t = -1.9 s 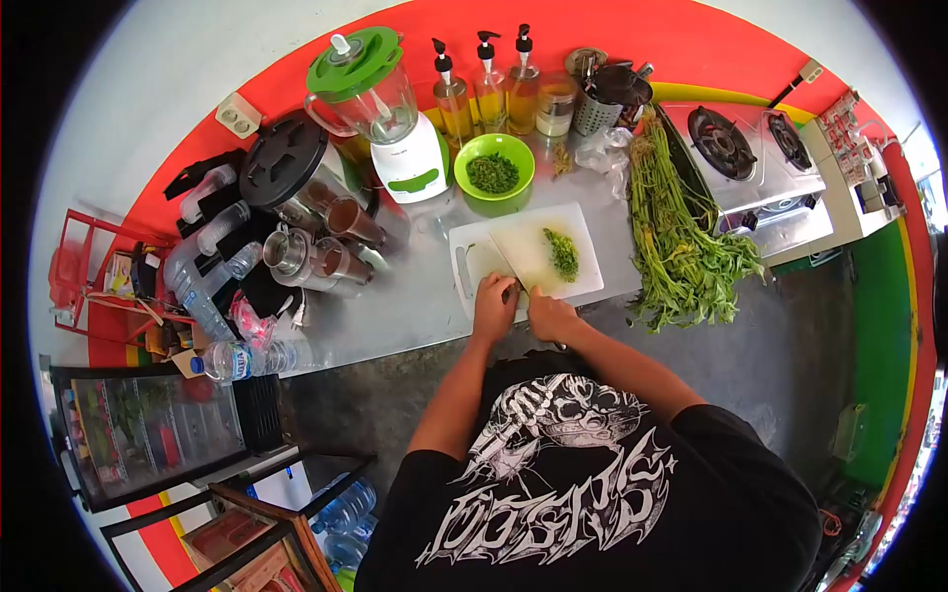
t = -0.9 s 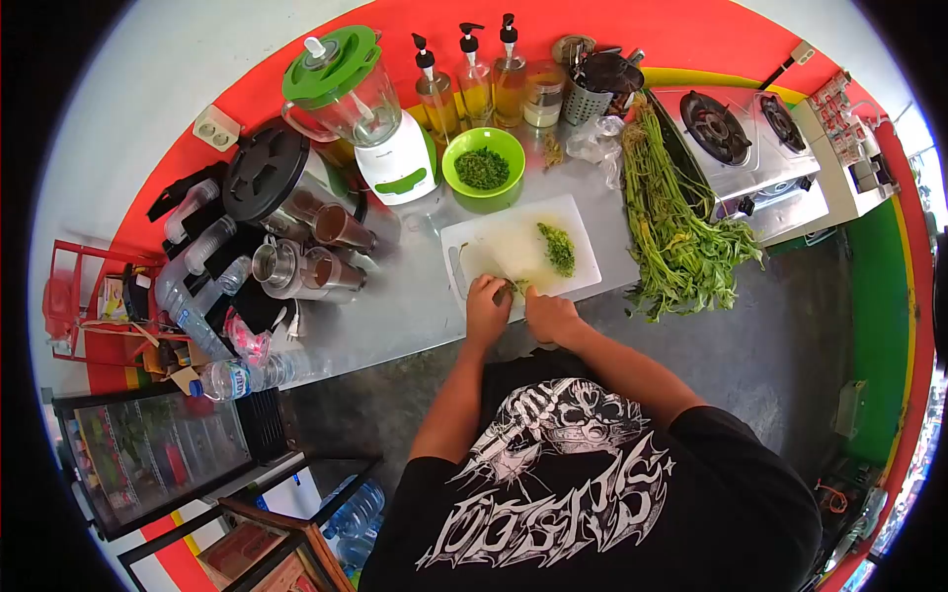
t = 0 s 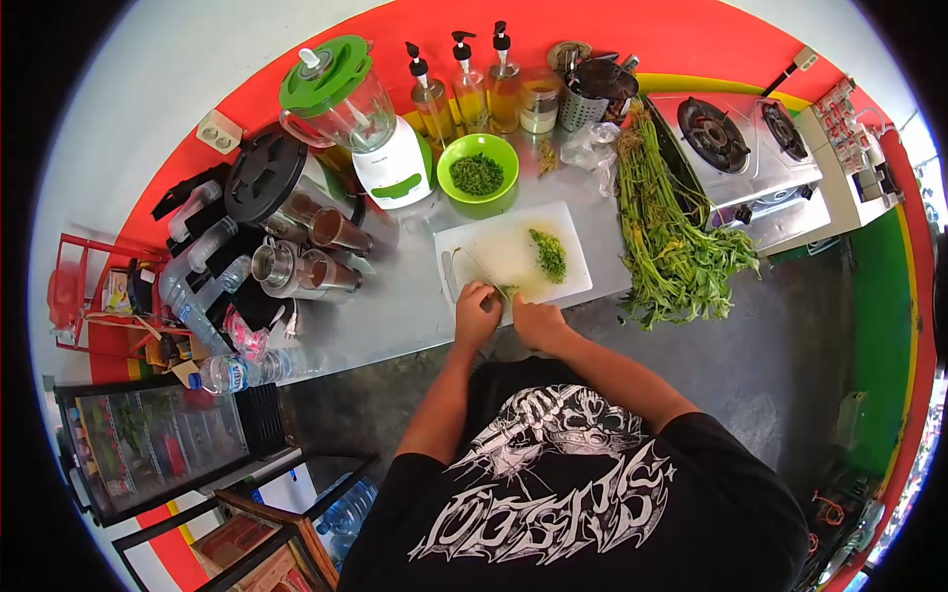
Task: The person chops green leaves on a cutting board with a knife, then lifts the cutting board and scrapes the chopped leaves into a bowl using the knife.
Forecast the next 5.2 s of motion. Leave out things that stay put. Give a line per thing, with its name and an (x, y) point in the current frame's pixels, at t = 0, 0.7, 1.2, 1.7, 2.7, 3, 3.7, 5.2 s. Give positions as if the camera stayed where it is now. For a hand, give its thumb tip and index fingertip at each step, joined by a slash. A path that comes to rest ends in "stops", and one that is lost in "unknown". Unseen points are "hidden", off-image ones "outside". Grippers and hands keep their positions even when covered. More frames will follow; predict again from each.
kitchen knife: (495, 283) (498, 290) (496, 287) (498, 293) (492, 290) (492, 289) (488, 289) (532, 274)
left hand: (497, 298)/(493, 292) (497, 297)/(493, 293) (498, 298)/(494, 293) (495, 306)/(492, 297) (490, 306)/(487, 300) (491, 306)/(485, 298) (491, 307)/(486, 300) (425, 335)/(420, 327)
right hand: (526, 328)/(526, 310) (531, 330)/(529, 312) (527, 321)/(527, 309) (527, 334)/(527, 319) (515, 329)/(519, 319) (512, 329)/(519, 319) (512, 328)/(517, 318) (538, 313)/(552, 299)

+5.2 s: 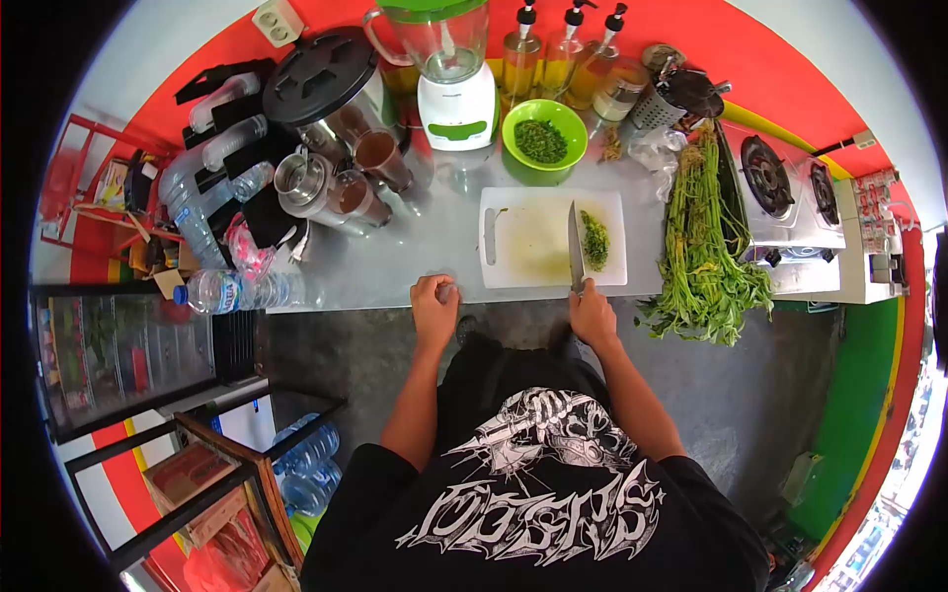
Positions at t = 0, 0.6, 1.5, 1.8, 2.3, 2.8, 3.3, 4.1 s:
kitchen knife: (575, 255) (574, 252) (598, 248) (608, 253) (599, 262) (616, 258) (615, 260) (592, 250)
left hand: (451, 290)/(449, 282) (465, 272)/(462, 271) (486, 232)/(486, 228) (501, 230)/(498, 229) (493, 243)/(491, 231) (478, 244)/(478, 240) (478, 247)/(480, 244) (491, 258)/(477, 248)
right hand: (572, 295)/(587, 285) (572, 296)/(587, 284) (594, 289)/(606, 277) (603, 293)/(615, 283) (600, 300)/(610, 298) (615, 298)/(624, 295) (613, 302)/(624, 296) (601, 295)/(609, 293)

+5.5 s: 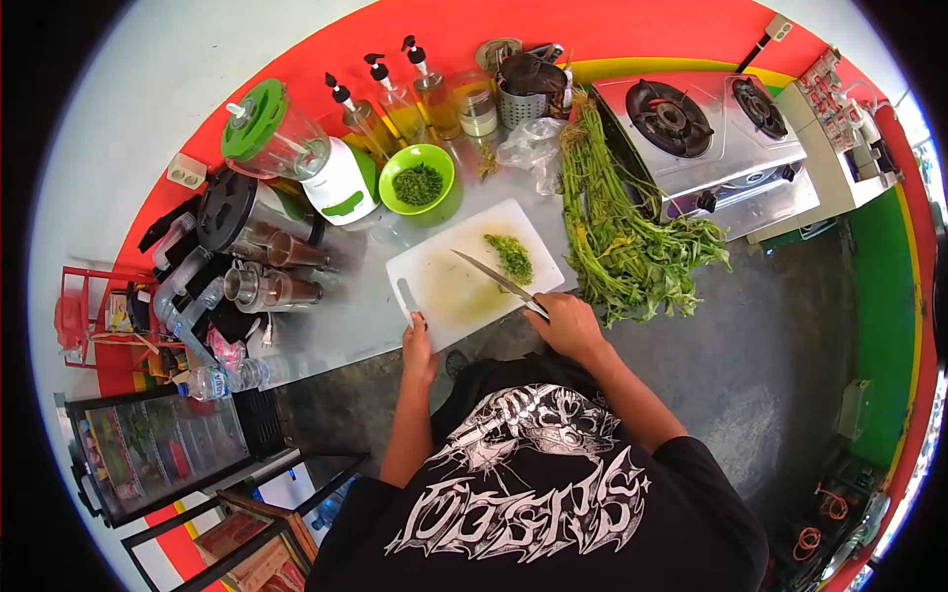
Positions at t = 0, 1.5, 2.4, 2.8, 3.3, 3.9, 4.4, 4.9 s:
kitchen knife: (502, 281) (414, 193) (378, 231) (405, 187) (416, 198) (402, 198) (416, 185) (390, 162)
white plastic cutting board: (476, 274) (378, 232) (375, 239) (374, 243) (368, 249) (367, 259) (368, 251) (372, 249)
pile of chopped green leaves: (510, 258) (405, 189) (419, 181) stops
left hand: (414, 312)/(433, 307) (368, 258)/(373, 254) (364, 257)/(366, 252) (365, 264)/(364, 255) (351, 279)/(354, 270) (346, 294)/(348, 283) (344, 289)/(347, 278) (339, 283)/(342, 273)
right hand: (531, 315)/(542, 309) (459, 185)/(449, 177) (429, 223)/(410, 214) (444, 195)/(434, 186) (455, 203)/(445, 194) (434, 205)/(427, 197) (443, 191)/(435, 181) (415, 168)/(422, 167)

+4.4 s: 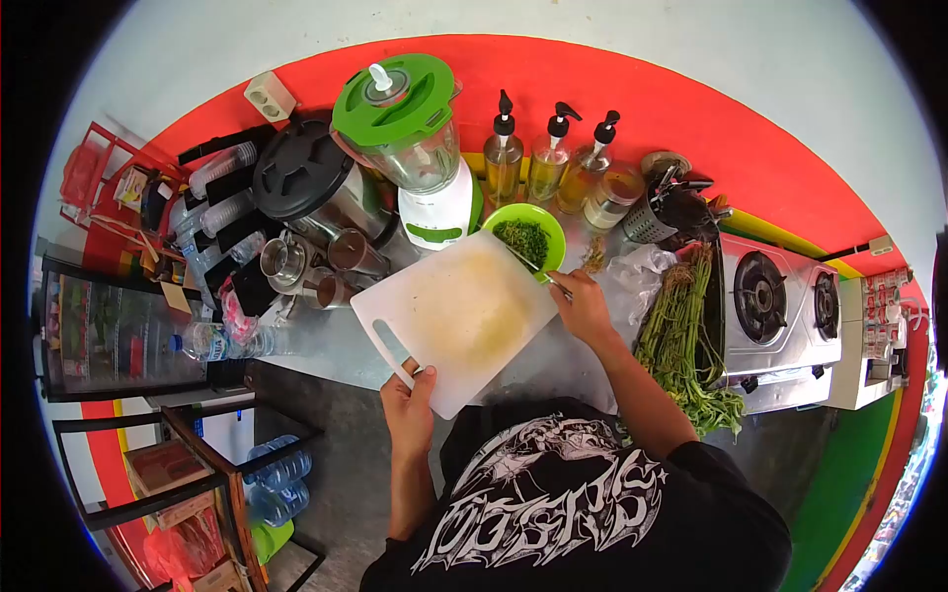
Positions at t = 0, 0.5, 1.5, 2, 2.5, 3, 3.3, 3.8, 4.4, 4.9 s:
kitchen knife: (530, 266) (522, 235) (547, 273) (552, 270) (566, 296) (565, 374) (499, 399) (517, 393) (418, 408) (437, 400)
white plastic cutting board: (456, 318) (469, 328) (445, 303) (462, 319) (463, 351) (404, 441) (363, 449) (352, 435) (322, 456) (335, 452)
left hand: (429, 368)/(430, 349) (434, 373)/(436, 354) (413, 352)/(411, 328) (435, 362)/(432, 334) (424, 391)/(421, 365) (359, 478)/(362, 462) (325, 488)/(327, 474) (316, 470)/(319, 466) (297, 497)/(297, 486) (307, 490)/(309, 480)
right hand: (556, 289)/(551, 273) (547, 259)/(552, 259) (578, 308)/(585, 308) (577, 301)/(567, 274) (591, 335)/(592, 315) (581, 408)/(582, 405) (529, 432)/(530, 420) (544, 427)/(545, 419) (438, 442)/(445, 431) (458, 438)/(465, 427)

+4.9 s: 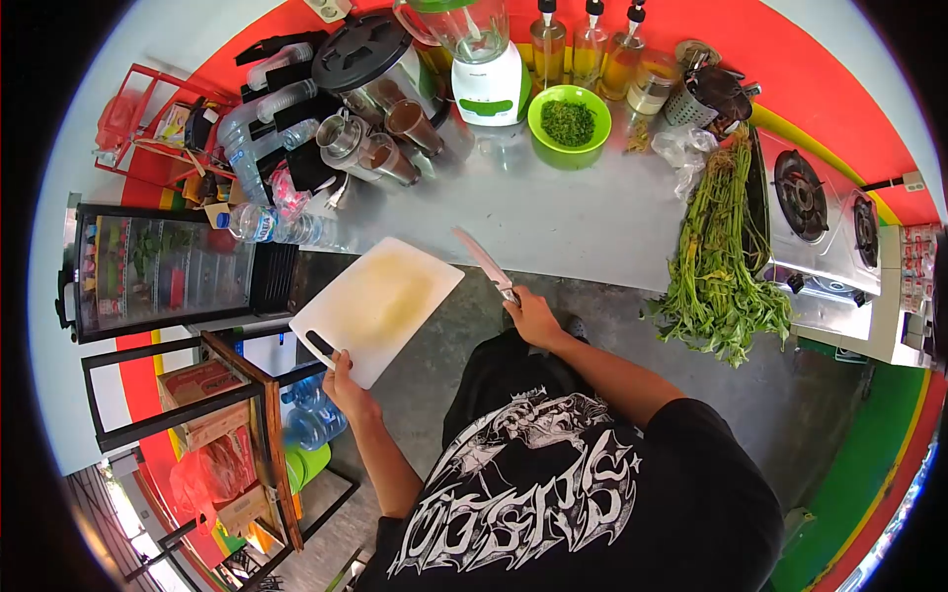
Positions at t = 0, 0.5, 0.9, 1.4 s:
kitchen knife: (487, 265) (559, 252) (594, 241) (545, 234)
white plastic cutting board: (378, 311) (390, 284) (430, 257) (528, 245)
left hand: (343, 353)/(346, 345) (353, 322)/(357, 313) (385, 298)/(390, 287) (460, 275)/(470, 267)
right hand: (507, 304)/(514, 295) (568, 290)/(576, 288) (599, 279)/(609, 272) (564, 282)/(572, 261)

